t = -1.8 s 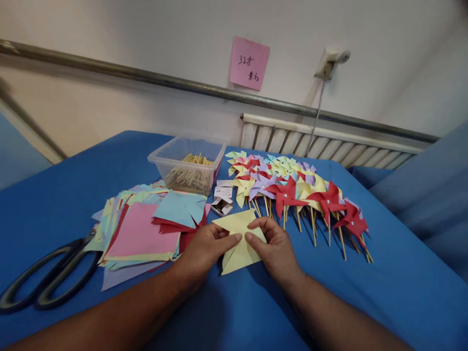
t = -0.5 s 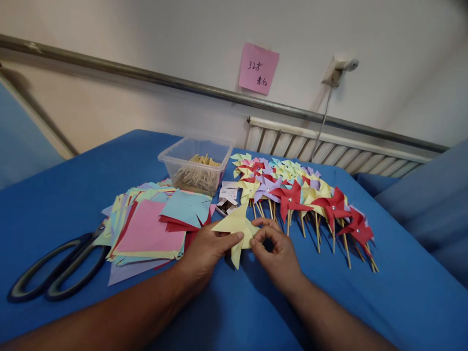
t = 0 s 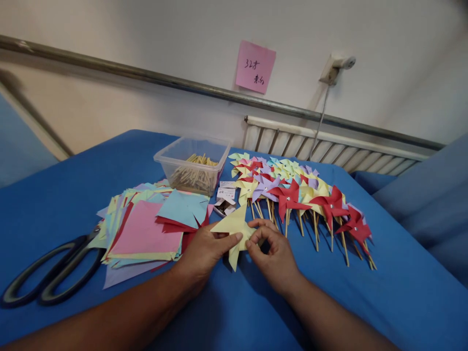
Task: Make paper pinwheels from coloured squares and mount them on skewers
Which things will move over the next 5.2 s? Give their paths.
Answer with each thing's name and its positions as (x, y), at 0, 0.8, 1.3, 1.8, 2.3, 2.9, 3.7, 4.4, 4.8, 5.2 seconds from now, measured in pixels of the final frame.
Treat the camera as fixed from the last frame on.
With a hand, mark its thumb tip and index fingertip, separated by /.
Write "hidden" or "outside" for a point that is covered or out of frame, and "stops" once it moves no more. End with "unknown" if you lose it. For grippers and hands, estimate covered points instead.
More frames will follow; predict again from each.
pale yellow paper pinwheel: (241, 233) (241, 233) (241, 235) (242, 235) (247, 256) (253, 235) (232, 224) (242, 232) stops
left hand: (246, 234)/(244, 226) (246, 235)/(245, 227) (248, 239)/(245, 229) (248, 239)/(245, 223) (244, 263)/(249, 238) (252, 240)/(253, 231) (231, 223)/(235, 213) (245, 235)/(246, 227) (247, 236)/(246, 231) (246, 235)/(245, 234)
right hand: (251, 243)/(252, 249) (250, 242)/(252, 248) (250, 241)/(252, 249) (255, 231)/(253, 227) (244, 255)/(247, 233) (256, 228)/(262, 222) (243, 257)/(244, 224) (246, 239)/(252, 246) (248, 241)/(254, 248) (245, 244)/(251, 250)

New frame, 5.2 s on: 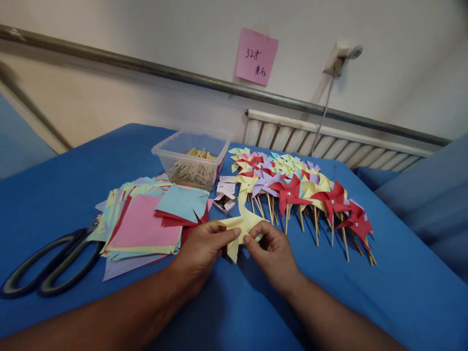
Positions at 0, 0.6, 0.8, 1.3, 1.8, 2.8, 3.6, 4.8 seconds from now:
pale yellow paper pinwheel: (241, 229) (244, 250) (246, 242) (250, 235) (244, 234) (233, 226) (239, 229) (237, 229)
left hand: (245, 229)/(245, 229) (248, 254)/(249, 250) (249, 245)/(244, 240) (249, 236)/(253, 225) (248, 230)/(249, 224) (235, 222)/(237, 216) (245, 228)/(246, 223) (245, 230)/(244, 228)
right hand: (244, 238)/(250, 245) (243, 247)/(246, 226) (244, 236)/(250, 225) (253, 227)/(259, 220) (249, 229)/(254, 218) (241, 252)/(235, 242) (244, 235)/(250, 241) (252, 230)/(255, 226)

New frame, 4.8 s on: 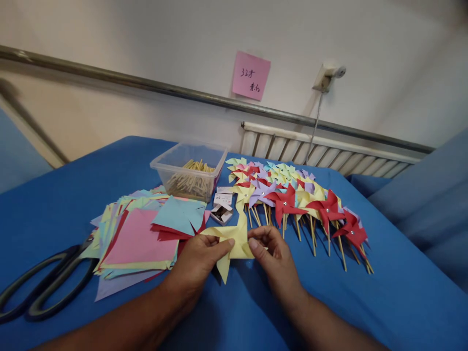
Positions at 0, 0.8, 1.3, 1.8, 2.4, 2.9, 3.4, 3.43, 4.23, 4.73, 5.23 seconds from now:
pale yellow paper pinwheel: (235, 241) (241, 249) (239, 247) (189, 206) (188, 207) (190, 209) (192, 208) (192, 209) stops
left hand: (243, 242)/(242, 240) (245, 253)/(238, 253) (241, 245)/(236, 241) (192, 205)/(186, 204) (189, 208)/(188, 207) (192, 209)/(190, 206) (193, 210)/(191, 206) (193, 210)/(191, 206) (194, 210)/(192, 207) stops
right hand: (250, 242)/(253, 238) (243, 244)/(251, 236) (258, 230)/(250, 234) (222, 227)/(214, 224) (218, 216)/(218, 216) (215, 216)/(219, 218) (214, 217)/(217, 216) (213, 217)/(217, 216) (215, 219)/(216, 217) (211, 219)/(210, 213) (213, 220)/(212, 215)

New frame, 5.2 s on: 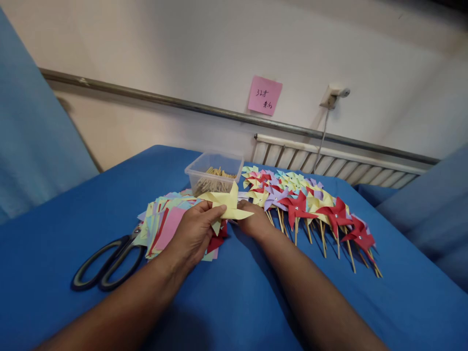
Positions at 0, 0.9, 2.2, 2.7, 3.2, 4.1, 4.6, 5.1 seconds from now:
pale yellow paper pinwheel: (227, 207) (235, 213) (237, 215) (239, 217) stops
left hand: (229, 207)/(226, 203) (237, 213)/(233, 215) (239, 216)/(234, 221) stops
right hand: (234, 219)/(232, 214) (254, 237)/(256, 238) (256, 244)/(255, 248) (257, 240)/(256, 245) (260, 242)/(256, 246) (258, 243)/(255, 244) (259, 244)/(255, 247) (259, 244)/(256, 247)

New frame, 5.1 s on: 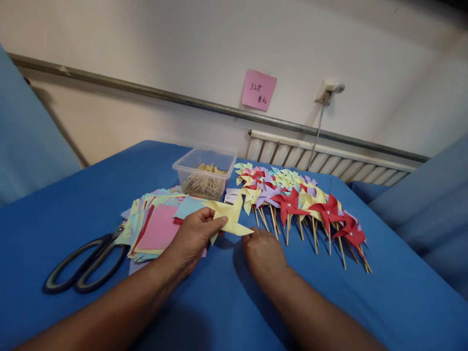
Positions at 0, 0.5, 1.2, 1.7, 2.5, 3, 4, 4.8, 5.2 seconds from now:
pale yellow paper pinwheel: (228, 217) (227, 219) (234, 227) (235, 228) (234, 229) (234, 230) (239, 228) stops
small metal thumbtack: hidden (251, 222) (238, 231) (239, 232) (237, 234) (238, 234) hidden (236, 236) (236, 235)
left hand: (230, 216)/(225, 220) (229, 218)/(222, 222) (238, 229)/(233, 232) (238, 231)/(236, 232) (237, 231)/(236, 232) (236, 235)/(240, 234) (237, 233)/(240, 231) (238, 235)/(235, 234) (235, 238)/(232, 235)
right hand: (250, 242)/(247, 246) (256, 226)/(251, 226) (244, 235)/(239, 237) (245, 234)/(242, 237) (243, 235)/(240, 239) (242, 236)/(241, 240) (240, 233)/(248, 219) (239, 235)/(240, 232) (242, 237)/(240, 233)

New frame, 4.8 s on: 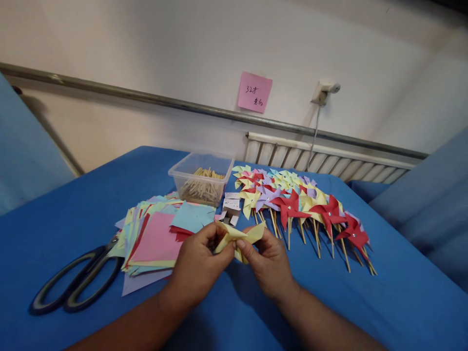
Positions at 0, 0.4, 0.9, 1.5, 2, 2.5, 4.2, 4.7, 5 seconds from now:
pale yellow paper pinwheel: (238, 238) (238, 240) (238, 240) (240, 237) (239, 236) (245, 227) (248, 254) (247, 258) (250, 259)
left hand: (238, 243)/(234, 242) (234, 246)/(232, 243) (234, 245)/(232, 241) (240, 243)/(234, 245) (241, 238)/(234, 241) (236, 234)/(232, 227) (246, 256)/(243, 258) (243, 262)/(246, 264) (244, 262)/(246, 262)
right hand: (239, 243)/(239, 240) (242, 245)/(239, 240) (242, 245)/(240, 239) (241, 242)/(241, 234) (241, 240)/(239, 229) (251, 235)/(247, 235) (208, 170)/(207, 171) unknown

